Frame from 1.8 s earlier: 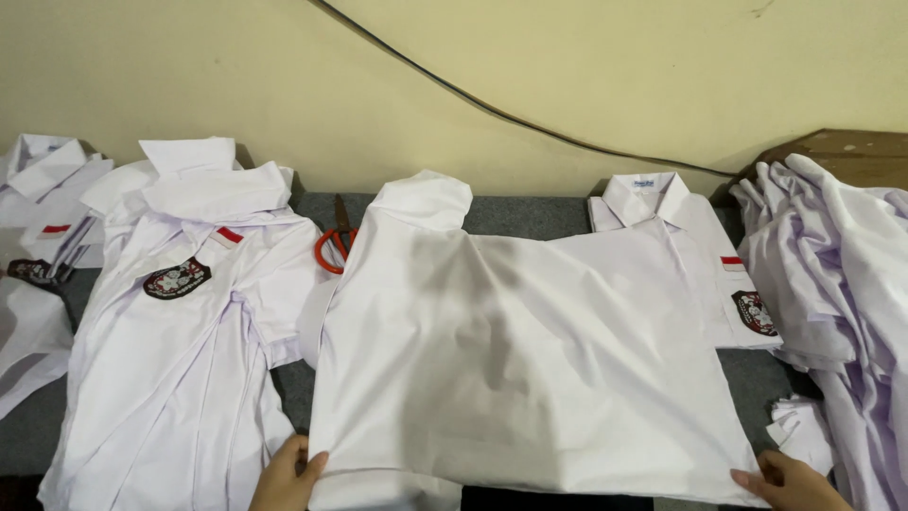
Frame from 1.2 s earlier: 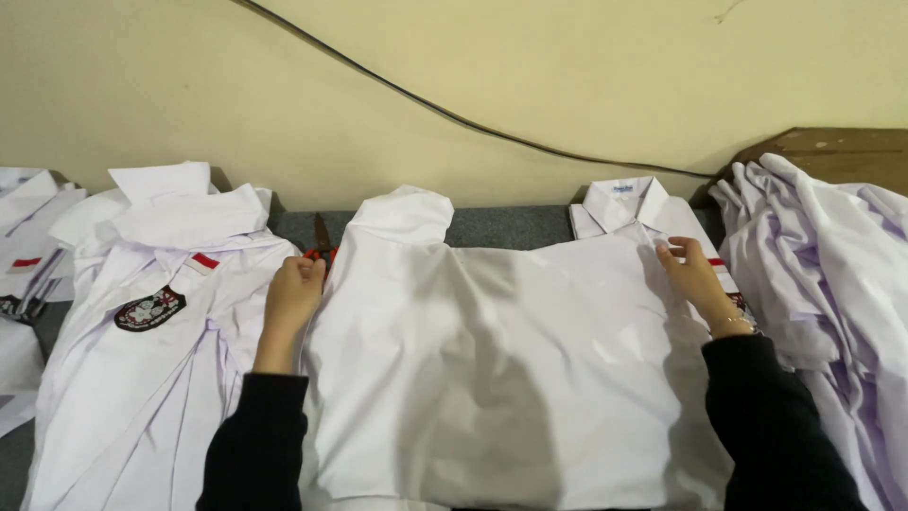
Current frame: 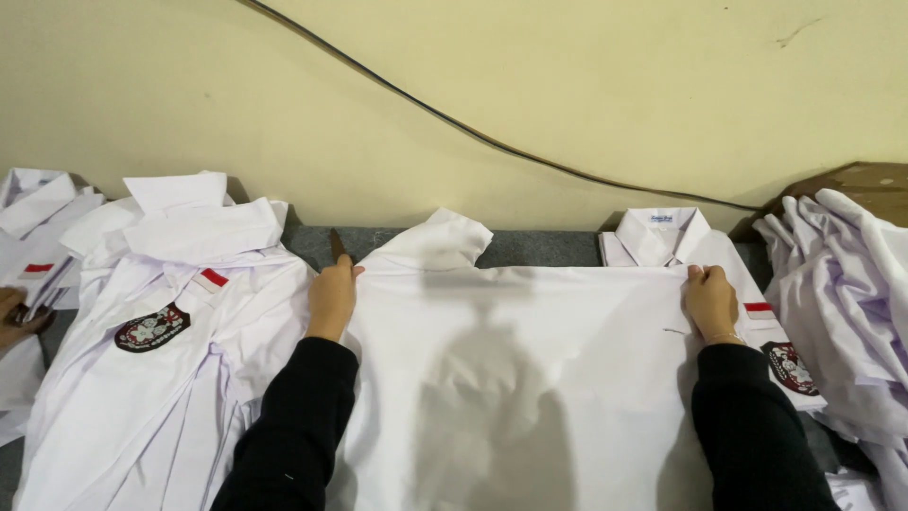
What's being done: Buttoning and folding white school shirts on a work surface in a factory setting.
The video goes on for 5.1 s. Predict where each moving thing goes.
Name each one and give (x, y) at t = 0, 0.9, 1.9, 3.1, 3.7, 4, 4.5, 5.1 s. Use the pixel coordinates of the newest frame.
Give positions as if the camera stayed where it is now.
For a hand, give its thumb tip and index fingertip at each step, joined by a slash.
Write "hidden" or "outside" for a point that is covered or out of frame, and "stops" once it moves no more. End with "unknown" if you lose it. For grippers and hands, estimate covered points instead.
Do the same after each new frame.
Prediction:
left hand: (359, 267)/(349, 273) (348, 287)/(339, 286) (410, 244)/(408, 243) (379, 246)/(361, 247) (379, 263)/(362, 241) (481, 286)/(482, 283) (489, 303)/(476, 274) (489, 302)/(475, 272)
right hand: (696, 265)/(701, 274) (691, 267)/(698, 278) (689, 267)/(694, 279) (699, 267)/(703, 271) (692, 261)/(699, 261) (525, 283)/(516, 275) (532, 266)/(551, 240) (511, 263)/(486, 263)

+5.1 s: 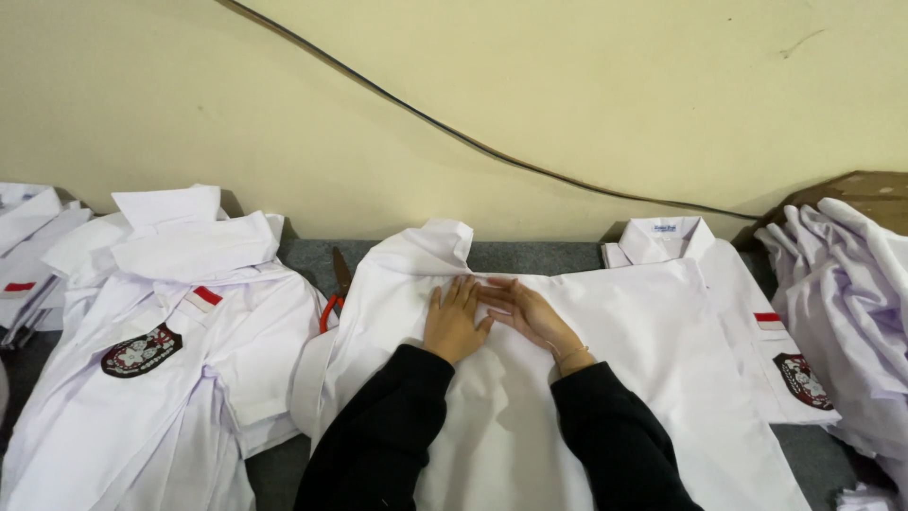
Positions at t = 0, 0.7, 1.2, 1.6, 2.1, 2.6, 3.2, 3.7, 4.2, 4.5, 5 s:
left hand: (493, 316)/(477, 285) (492, 318)/(479, 285) (490, 318)/(478, 285) (492, 316)/(480, 285) (493, 316)/(480, 284) (433, 290)/(433, 283) (409, 294)/(387, 277) (319, 261)/(321, 258) (340, 301)/(334, 309) (345, 303)/(332, 308) (332, 315)/(328, 309)
right hand: (515, 276)/(488, 276) (680, 268)/(681, 261) (691, 268)/(705, 272) (532, 315)/(535, 276) (624, 296)/(627, 269) stops

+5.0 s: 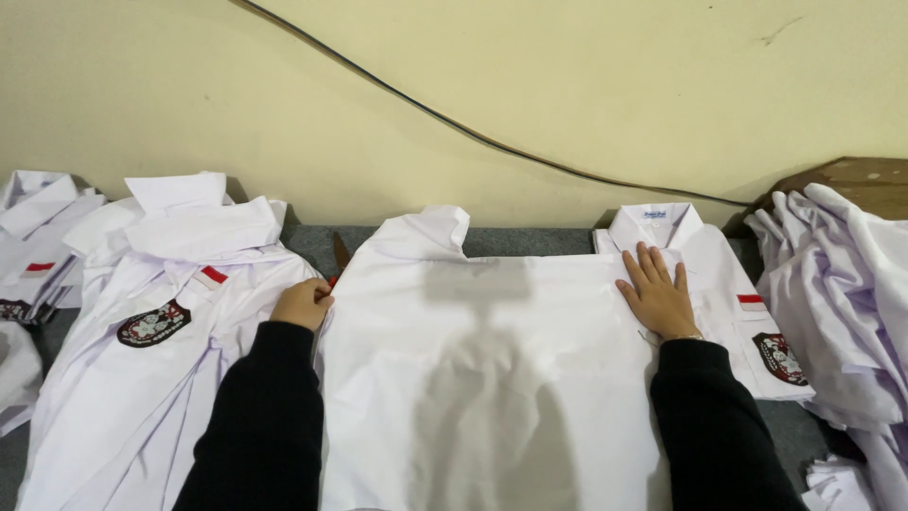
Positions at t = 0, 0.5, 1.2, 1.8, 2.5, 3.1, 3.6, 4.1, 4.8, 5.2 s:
left hand: (333, 298)/(329, 292) (329, 356)/(312, 354) (391, 304)/(367, 279) (389, 281)/(367, 257) (440, 346)/(415, 317) (291, 471)/(291, 493) (313, 489)/(299, 507) (327, 497)/(275, 475) (453, 463)/(428, 406) (433, 458)/(420, 411)
right hand: (616, 279)/(623, 253) (616, 281)/(622, 255) (621, 282)/(624, 258) (622, 285)/(638, 258) (682, 393)/(694, 351) outside outside outside/(812, 498) (591, 476)/(604, 427) (705, 467)/(741, 442)

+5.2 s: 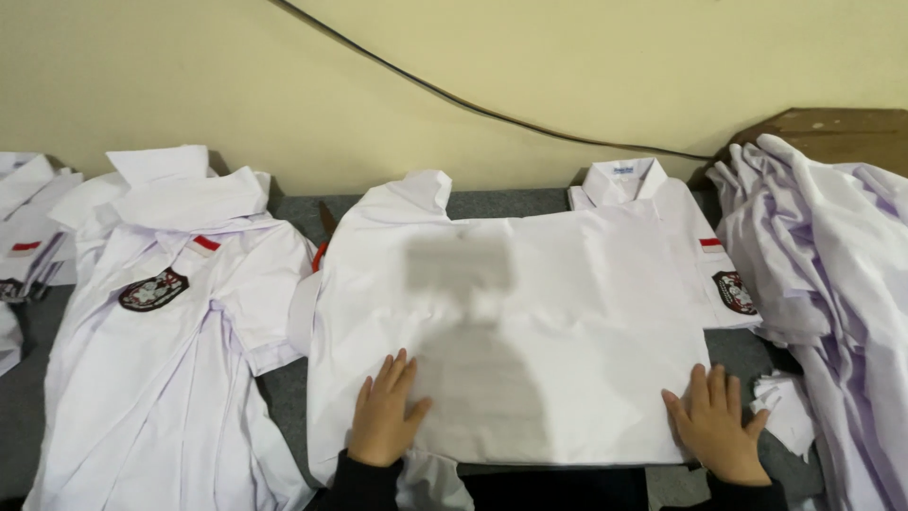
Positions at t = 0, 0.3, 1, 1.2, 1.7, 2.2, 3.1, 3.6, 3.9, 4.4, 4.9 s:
left hand: (427, 400)/(413, 360) (391, 358)/(366, 323) (319, 370)/(306, 371) (314, 371)/(304, 375) (307, 377)/(309, 390) (314, 349)/(302, 345) (328, 298)/(313, 294) (324, 274)/(315, 277) (330, 259)/(315, 267) (399, 285)/(384, 267) (403, 286)/(383, 263)
right hand: (669, 388)/(700, 367) (596, 365)/(607, 323) (423, 281)/(417, 264) (354, 246)/(342, 239) (332, 254)/(334, 253) (352, 244)/(348, 222) (540, 323)/(540, 300) (536, 322)/(539, 302) (536, 324)/(539, 303) (589, 293)/(603, 272) (626, 285)/(654, 271)

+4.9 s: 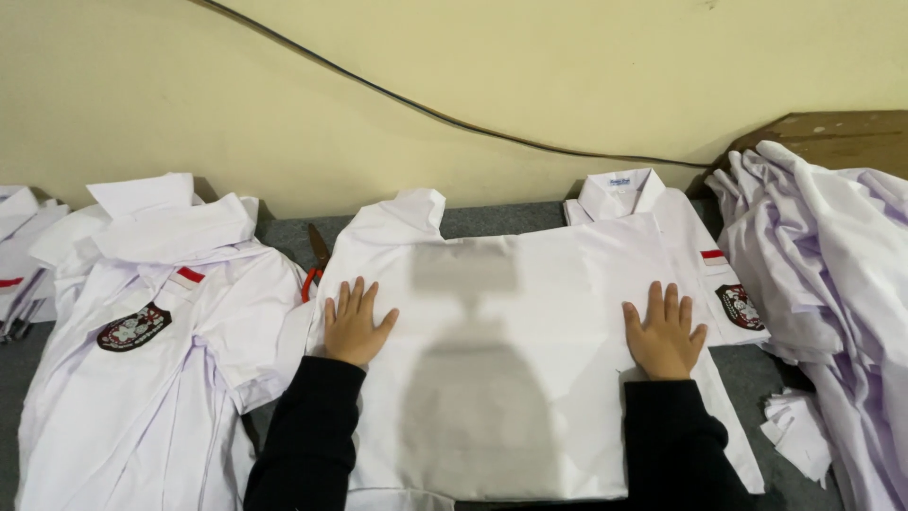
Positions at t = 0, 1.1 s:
left hand: (396, 310)/(375, 286) (323, 470)/(295, 460)
right hand: (627, 302)/(656, 286) (709, 433)/(756, 435)

